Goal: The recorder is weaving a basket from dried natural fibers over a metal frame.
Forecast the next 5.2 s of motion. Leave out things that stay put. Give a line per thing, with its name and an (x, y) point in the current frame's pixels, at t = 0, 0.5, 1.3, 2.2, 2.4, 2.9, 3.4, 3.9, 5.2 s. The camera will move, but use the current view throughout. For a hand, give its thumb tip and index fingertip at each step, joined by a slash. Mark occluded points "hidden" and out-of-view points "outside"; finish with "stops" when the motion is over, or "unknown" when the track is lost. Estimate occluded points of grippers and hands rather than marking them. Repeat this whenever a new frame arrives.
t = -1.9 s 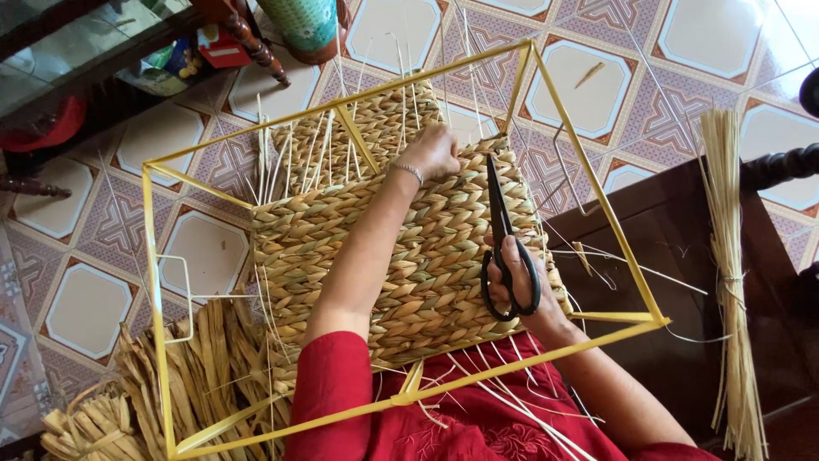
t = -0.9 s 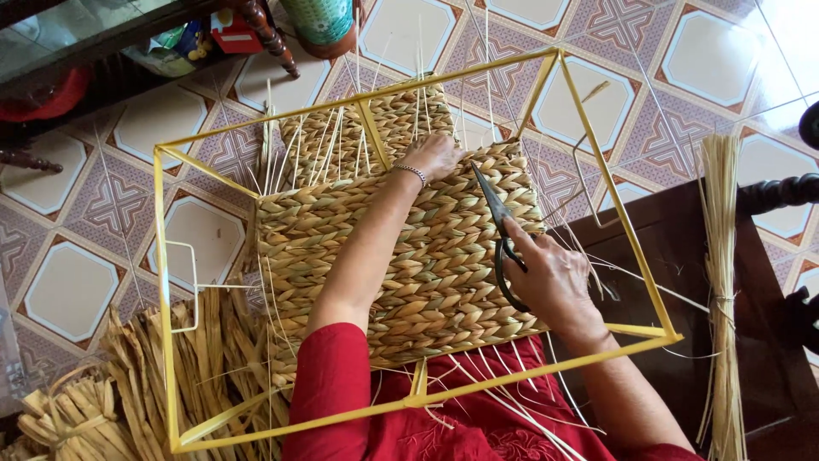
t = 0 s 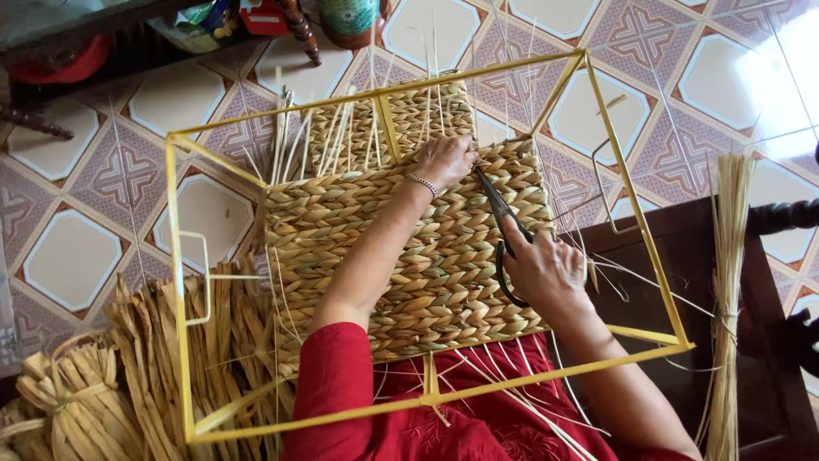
black scissors: (507, 227) (503, 247) (472, 243) (484, 240) (482, 240) (451, 226) (442, 221) (452, 261) (444, 271)
left hand: (477, 153)/(467, 153) (393, 154)/(403, 159) (416, 183)/(410, 189) (414, 154)/(411, 157) (408, 158)/(402, 157) (387, 166)/(387, 168) (380, 161)/(381, 163) (331, 181)/(327, 177) (311, 214)/(308, 217)
right hand: (509, 259)/(507, 217) (506, 278)/(509, 231) (482, 276)/(480, 229) (488, 269)/(495, 229) (484, 268)/(494, 229) (456, 253)/(460, 209) (446, 246)/(449, 204) (465, 289)/(460, 243) (461, 297)/(452, 257)

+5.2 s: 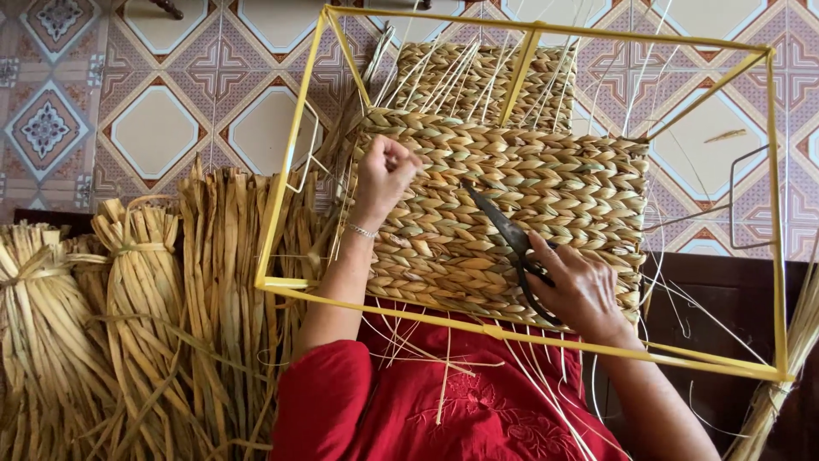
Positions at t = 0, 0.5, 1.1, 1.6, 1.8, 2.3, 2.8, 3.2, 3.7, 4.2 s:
black scissors: (520, 245) (516, 245) (468, 223) (467, 219) (465, 202) (439, 185) (435, 186) (479, 220) (461, 246) (461, 244)
left hand: (409, 156)/(405, 158) (438, 171)/(433, 185) (402, 157)/(396, 160) (378, 140)/(380, 149) (363, 141)/(367, 140) (398, 138)/(391, 136) (375, 120)/(380, 127) (388, 149)/(391, 153) (390, 205)/(389, 196) (390, 209)/(396, 197)
right hand: (527, 274)/(533, 233) (528, 273)/(532, 229) (481, 248)/(478, 203) (482, 242)/(476, 205) (476, 229)/(476, 187) (452, 206)/(444, 168) (446, 209)/(440, 174) (492, 246)/(493, 206) (484, 273)/(467, 234) (474, 260)/(463, 236)

